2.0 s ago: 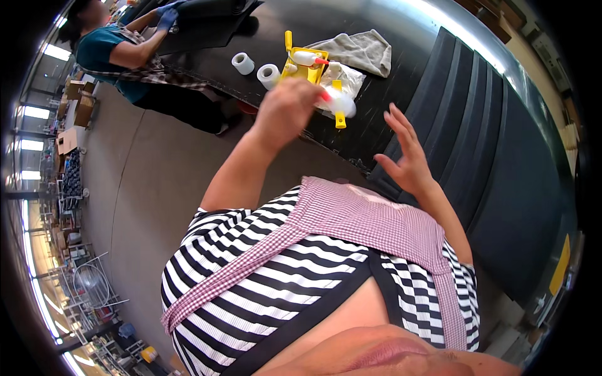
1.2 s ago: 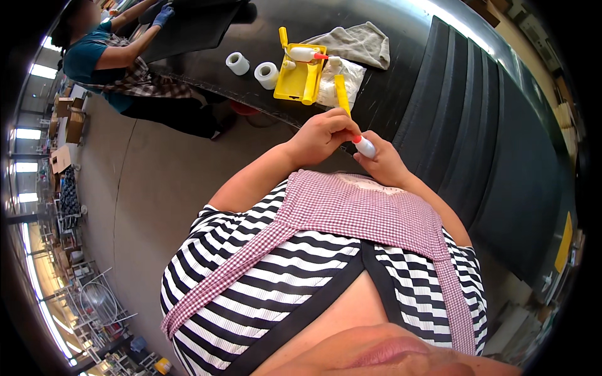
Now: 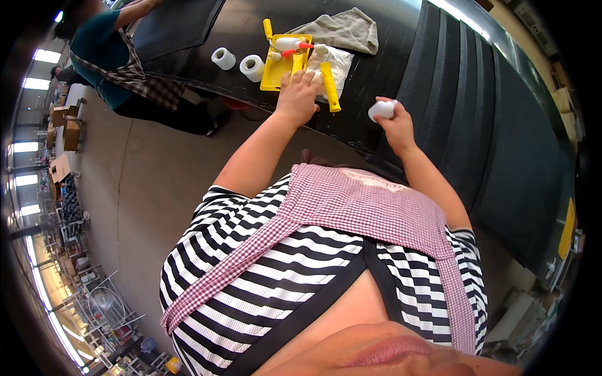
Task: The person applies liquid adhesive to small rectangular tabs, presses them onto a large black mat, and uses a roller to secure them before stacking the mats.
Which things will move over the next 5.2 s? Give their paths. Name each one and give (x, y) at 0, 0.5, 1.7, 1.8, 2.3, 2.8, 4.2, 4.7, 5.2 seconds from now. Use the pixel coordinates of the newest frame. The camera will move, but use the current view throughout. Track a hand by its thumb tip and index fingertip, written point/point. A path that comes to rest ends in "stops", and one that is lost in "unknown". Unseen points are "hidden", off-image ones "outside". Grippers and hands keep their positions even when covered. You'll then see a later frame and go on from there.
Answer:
white plastic glue bottle: (382, 110) (381, 98) (382, 92) stops
small yellow-handled roller: (329, 82) (342, 80) (469, 126) (471, 130) (472, 128) (467, 129) stops
clear plastic bag of white tabs: (331, 71) (331, 71) (334, 64) (333, 62) (354, 81) (352, 83) (339, 96) (337, 93) (342, 88)
small stack of white tabs: hidden hidden hidden hidden hidden hidden hidden (278, 93) (320, 114)
left hand: (316, 101)/(315, 82) (333, 95)/(342, 79) (334, 90)/(339, 87) (333, 81)/(337, 78) (334, 82)/(331, 71) (325, 68)/(325, 72) (328, 95)/(319, 89) (278, 89)/(279, 86) (322, 114)/(323, 113)
right hand: (375, 116)/(377, 102) (374, 104)/(379, 93) (458, 138)/(467, 145) (458, 140)/(469, 145) (448, 141)/(461, 132) (385, 142)/(385, 133) (338, 97)/(341, 90) (336, 77)/(337, 71) (323, 106)/(324, 92)

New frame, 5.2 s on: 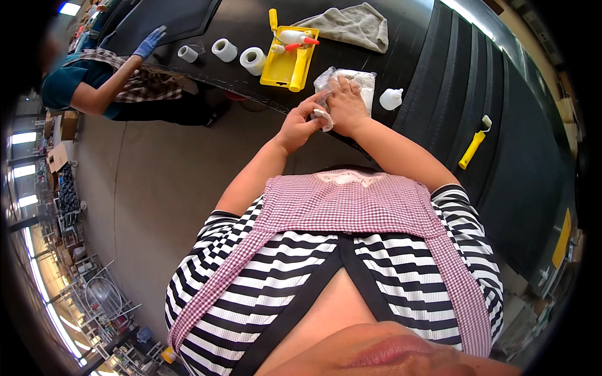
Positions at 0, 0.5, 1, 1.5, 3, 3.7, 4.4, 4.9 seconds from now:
clear plastic bag of white tabs: (349, 91) (349, 94) (347, 105) (347, 72) (341, 85) stops
small stack of white tabs: (324, 119) (354, 138) (346, 148) (326, 130) (374, 119) (371, 132) (379, 148) (380, 131)
left hand: (326, 120)/(327, 119) (355, 142)/(361, 132) (343, 149)/(344, 142) (324, 134)/(327, 130) (377, 122)/(384, 114) (373, 142)/(381, 137) (371, 147)/(370, 153) (374, 134)/(368, 139)
right hand: (327, 109)/(328, 93) (338, 103)/(331, 95) (353, 82)/(353, 70) (338, 85)/(333, 81) (428, 157)/(427, 152) (372, 133)/(368, 118) (406, 112)/(404, 104) (389, 123)/(386, 117)

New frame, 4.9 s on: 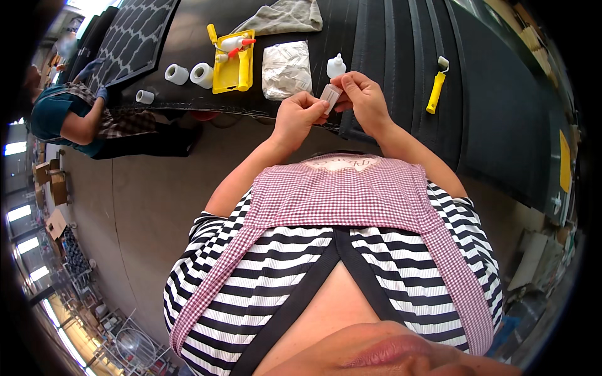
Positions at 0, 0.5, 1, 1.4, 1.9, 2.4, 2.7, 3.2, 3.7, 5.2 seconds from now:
white plastic glue bottle: (336, 68) (336, 68) (335, 71) (339, 64) (378, 39) (454, 77) (484, 103) (499, 84) (484, 56) (482, 59)
small yellow-handled roller: (438, 86) (438, 86) (439, 85) (408, 73) (371, 81) (377, 70) stops
small stack of white tabs: (330, 97) (336, 104) (339, 87) (343, 80) (383, 58) (446, 94) (465, 113) (441, 107) (443, 113) hidden
left hand: (326, 102)/(322, 108) (338, 108)/(341, 111) (339, 92)/(340, 86) (344, 85)/(344, 79) (388, 66)/(388, 60) (445, 99)/(447, 95) (466, 120)/(469, 119) (443, 110)/(443, 107) (444, 113)/(446, 111) unknown
right hand: (336, 86)/(332, 82) (337, 105)/(336, 98) (422, 93)/(445, 88) (402, 89)/(414, 72) (365, 86)/(377, 69) (457, 89)/(450, 76) (483, 105)/(478, 95) (499, 84)/(498, 85) (481, 51)/(479, 53) (478, 55)/(473, 56)

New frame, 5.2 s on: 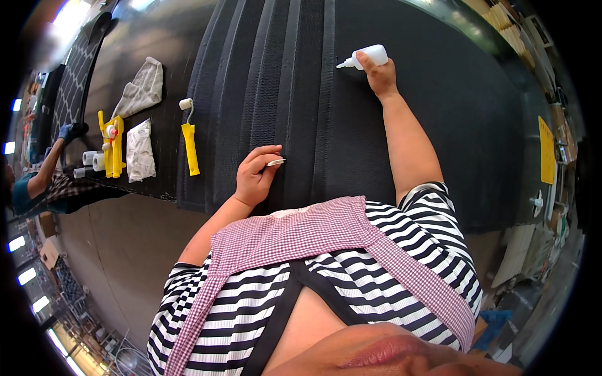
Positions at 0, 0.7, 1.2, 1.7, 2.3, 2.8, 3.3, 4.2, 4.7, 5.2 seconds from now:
white plastic glue bottle: (369, 57) (378, 56) (376, 59) (372, 61) (377, 56) (372, 56) (373, 57) (411, 78) (405, 86) (405, 86)
small stack of white tabs: hidden (274, 162) (275, 162) (274, 162) (273, 162) (274, 162) (272, 147) (269, 119) (286, 113) (281, 127)
single white rectangular tab: hidden hidden hidden hidden hidden hidden hidden hidden (297, 114) (339, 86)
right hand: (359, 54)/(359, 56) (368, 50)/(369, 53) (366, 54)/(366, 55) (363, 56)/(361, 58) (367, 50)/(366, 52) (362, 50)/(363, 52) (363, 53)/(361, 55) (413, 78)/(404, 74) (305, 116)/(305, 110) (343, 81)/(344, 83)

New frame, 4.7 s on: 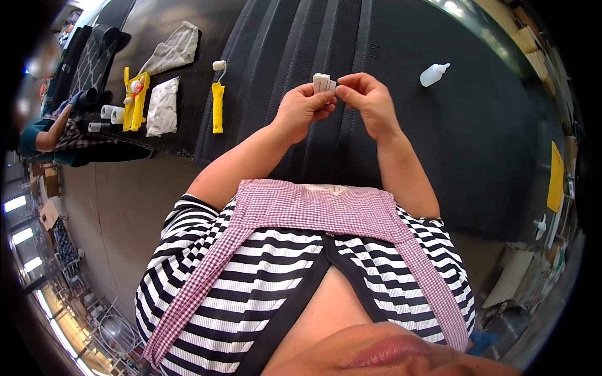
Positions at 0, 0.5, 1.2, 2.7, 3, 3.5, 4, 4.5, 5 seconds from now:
small yellow-handled roller: (218, 99) (218, 99) (218, 99) (297, 82) (372, 106) (378, 81) (382, 74) (383, 77) (381, 84)
small stack of white tabs: (321, 84) (312, 99) (313, 110) (302, 104) (346, 147) (341, 156) stops
single white rectangular tab: (331, 86) (371, 71) (373, 53) stops
left hand: (331, 90)/(332, 93) (318, 105)/(318, 103) (316, 111)/(318, 110) (305, 112)/(305, 106) (350, 151)/(352, 147) (340, 155)/(344, 153) stops
right hand: (339, 87)/(340, 83) (375, 67)/(376, 69) (377, 49)/(380, 51) (323, 108)/(315, 101) (364, 107)/(361, 102) (375, 88)/(386, 70) (382, 77)/(388, 62) (381, 82)/(386, 64) (378, 89)/(383, 71)

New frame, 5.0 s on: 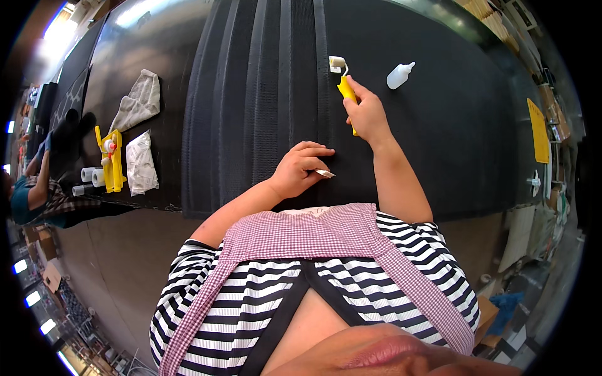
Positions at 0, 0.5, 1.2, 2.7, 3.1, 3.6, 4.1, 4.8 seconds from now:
white plastic glue bottle: (399, 76) (399, 76) (399, 76) (326, 52) (328, 44) (326, 49) (332, 53) (334, 51)
small yellow-handled roller: (349, 93) (349, 103) (307, 135) (248, 134) stops
small stack of white tabs: (325, 174) (325, 173) (307, 142) (259, 144) stops
left hand: (324, 174)/(327, 171) (324, 173)/(328, 171) (317, 147)/(323, 143) (270, 146)/(271, 142) stops
right hand: (347, 98)/(348, 78) (348, 109)/(349, 89) (315, 156)/(316, 140) (311, 52)/(328, 49) (317, 40)/(323, 45) (315, 45)/(322, 49) (321, 48)/(325, 51) (323, 45)/(330, 49)

